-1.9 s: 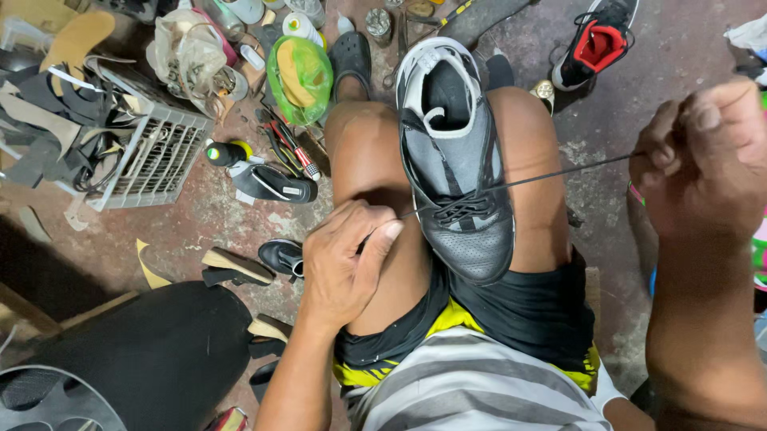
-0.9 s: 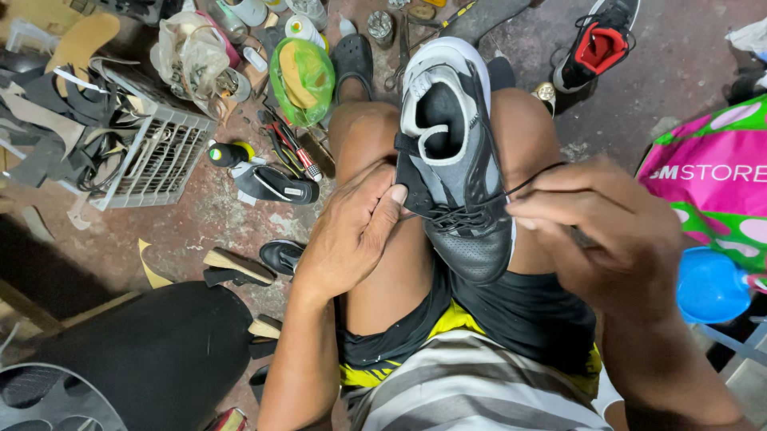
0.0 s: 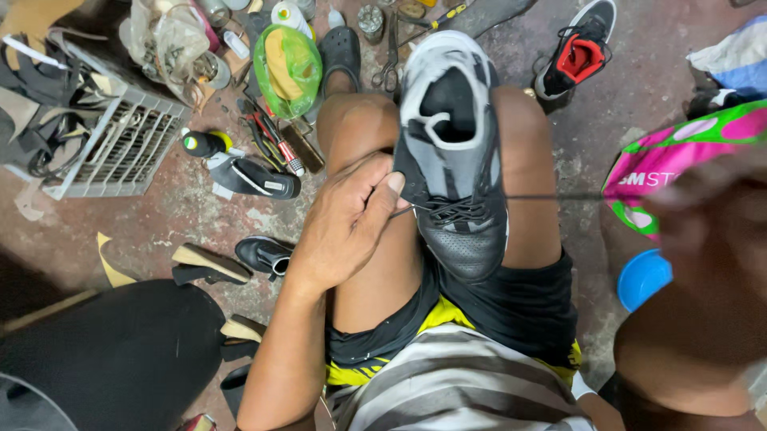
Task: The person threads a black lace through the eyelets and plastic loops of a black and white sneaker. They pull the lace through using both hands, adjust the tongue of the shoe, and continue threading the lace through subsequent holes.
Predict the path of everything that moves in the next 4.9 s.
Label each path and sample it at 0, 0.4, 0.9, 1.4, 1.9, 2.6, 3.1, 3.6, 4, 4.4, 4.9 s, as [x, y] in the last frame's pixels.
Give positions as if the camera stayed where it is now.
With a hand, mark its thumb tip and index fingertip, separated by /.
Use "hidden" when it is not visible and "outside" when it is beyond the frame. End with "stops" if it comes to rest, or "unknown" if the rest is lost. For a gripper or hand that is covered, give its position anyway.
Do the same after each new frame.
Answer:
black shoelace: [465, 207] [469, 209] [437, 208] [432, 207] [435, 205] [444, 211] [444, 211] [447, 207] [459, 210] [435, 210] [442, 215]
left hand: [399, 177]/[402, 185] [400, 178]/[408, 186] [401, 178]/[412, 179] [408, 205]/[419, 182] [424, 202]/[419, 184] [430, 209]/[421, 187] [422, 206]/[416, 187] [426, 210]/[419, 194] [416, 216]/[416, 207] [315, 221]/[312, 217] [322, 218]/[316, 204]
right hand: [705, 207]/[703, 186] [723, 260]/[686, 246] [452, 197]/[440, 181] [447, 199]/[443, 191] [453, 191]/[442, 187] [462, 195]/[458, 187] [461, 192]/[465, 188] [464, 199]/[466, 183] [490, 215]/[474, 177] [513, 181]/[473, 169] [513, 198]/[477, 182]

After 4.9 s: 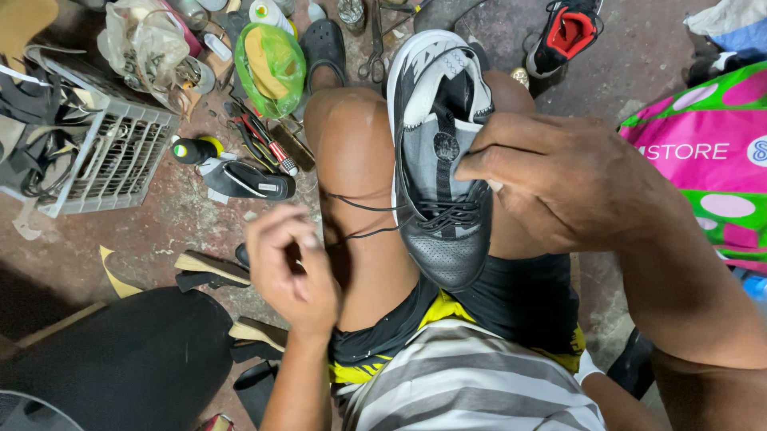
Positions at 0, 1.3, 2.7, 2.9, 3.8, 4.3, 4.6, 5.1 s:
black and white sneaker: [441, 160] [437, 156] [434, 148] [426, 144] [431, 142] [440, 148] [440, 147] [439, 156]
black shoelace: [434, 212] [436, 218] [468, 197] [462, 194] [460, 200] [453, 192] [447, 203] [452, 199]
left hand: [311, 225]/[304, 212] [299, 359]/[297, 347] [459, 196]/[454, 180] [457, 196]/[450, 183] [449, 200]/[451, 177] [444, 207]/[413, 166] [426, 210]/[424, 175] [397, 186]/[406, 177]
right hand: [503, 189]/[464, 176] [487, 172]/[502, 176] [484, 161]/[496, 169] [476, 167]/[485, 167] [470, 192]/[480, 184] [505, 172]/[506, 170] [475, 198]/[491, 185] [676, 142]/[656, 168]

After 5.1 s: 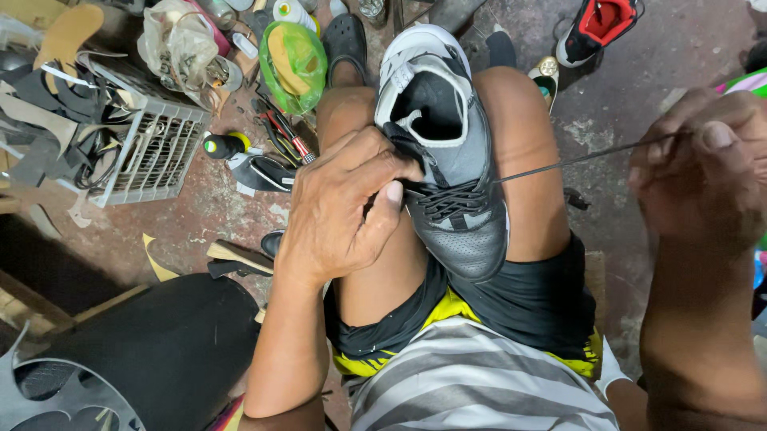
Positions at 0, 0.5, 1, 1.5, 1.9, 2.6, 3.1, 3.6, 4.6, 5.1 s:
black shoelace: [458, 198] [450, 201] [456, 198] [447, 197] [451, 206] [418, 207] [413, 206] [418, 205] [439, 206] [441, 210]
left hand: [399, 185]/[409, 176] [411, 224]/[386, 208] [371, 221]/[366, 222] [339, 182]/[341, 182] [389, 181]/[380, 191] [384, 182]/[394, 181] [390, 188]/[394, 182] [407, 207]/[408, 185] [375, 212]/[372, 203] [340, 209]/[331, 193]
right hand: [704, 141]/[682, 168] [712, 109]/[684, 148] [666, 90]/[645, 129] [648, 135]/[638, 138] [522, 191]/[532, 178] [441, 211]/[425, 194] [431, 211]/[430, 198] [431, 207]/[433, 198] [469, 185]/[467, 166] [495, 179]/[473, 168]

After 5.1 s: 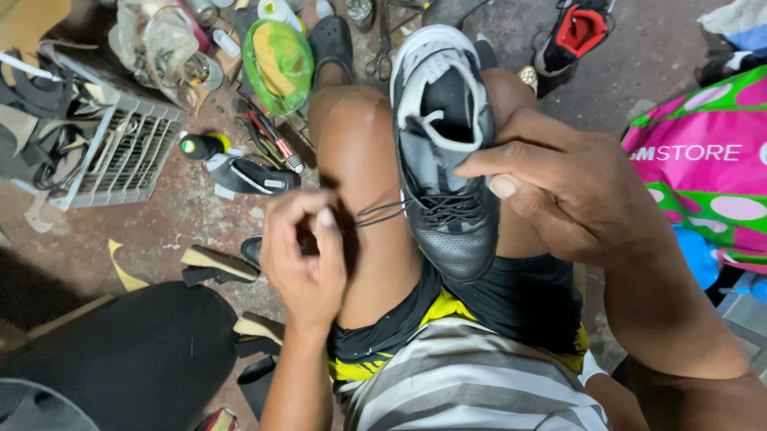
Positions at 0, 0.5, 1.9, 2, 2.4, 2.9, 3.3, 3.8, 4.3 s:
black shoelace: [437, 210] [437, 209] [463, 204] [461, 204] [451, 210] [456, 205] [466, 199] [467, 198] [468, 192]
left hand: [333, 212]/[324, 195] [374, 240]/[366, 236] [450, 211]/[451, 186] [446, 208]/[448, 186] [438, 196]/[439, 179] [435, 206]/[433, 172] [409, 213]/[392, 185] [400, 221]/[396, 214] [402, 193]/[405, 191]
right hand: [495, 176]/[472, 166] [463, 172]/[505, 174] [482, 173]/[484, 177] [484, 175]/[480, 177] [459, 197]/[463, 175] [483, 197]/[491, 184] [564, 150]/[550, 149] [564, 118]/[547, 126] [579, 115]/[560, 124]

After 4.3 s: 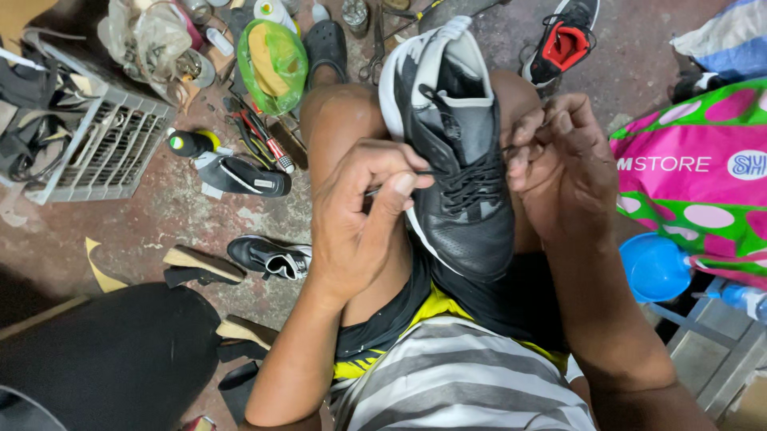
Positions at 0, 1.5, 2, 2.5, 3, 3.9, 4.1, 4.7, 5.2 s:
black and white sneaker: [455, 156] [437, 158] [439, 166] [452, 166] [458, 161] [464, 167] [465, 166] [458, 170] [460, 174]
black shoelace: [470, 187] [446, 199] [450, 207] [463, 210] [467, 211] stops
left hand: [411, 182]/[412, 182] [421, 218]/[414, 212] [421, 210]/[418, 207] [433, 211]/[431, 210] [433, 230]/[433, 219] [449, 230]/[441, 223] [448, 222]/[440, 221] [434, 232]/[438, 232] [450, 216]/[446, 208]
right hand: [574, 118]/[555, 127] [473, 213]/[481, 199] [476, 215]/[481, 205] [486, 216]/[498, 209] [497, 219]/[497, 209] [498, 221]/[511, 212] [497, 226]/[513, 217] [510, 218]/[510, 204] [487, 214]/[491, 206]

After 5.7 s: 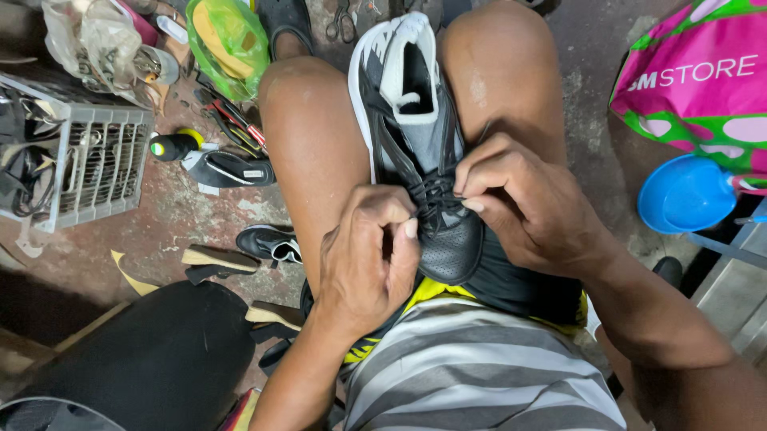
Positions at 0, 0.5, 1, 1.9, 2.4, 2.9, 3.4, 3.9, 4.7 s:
left hand: [414, 220]/[401, 213] [402, 227]/[399, 217] [402, 201]/[390, 196] [428, 202]/[412, 194] [415, 192]/[414, 180] [406, 202]/[402, 193] [392, 208]/[388, 195] [402, 212]/[402, 200] [398, 196]/[389, 181]
right hand: [469, 198]/[476, 187] [482, 205]/[492, 192] [472, 171]/[479, 155] [455, 190]/[454, 175] [463, 180]/[467, 166] [461, 196]/[467, 186] [469, 196]/[480, 181] [474, 191]/[465, 178] [484, 166]/[480, 149]

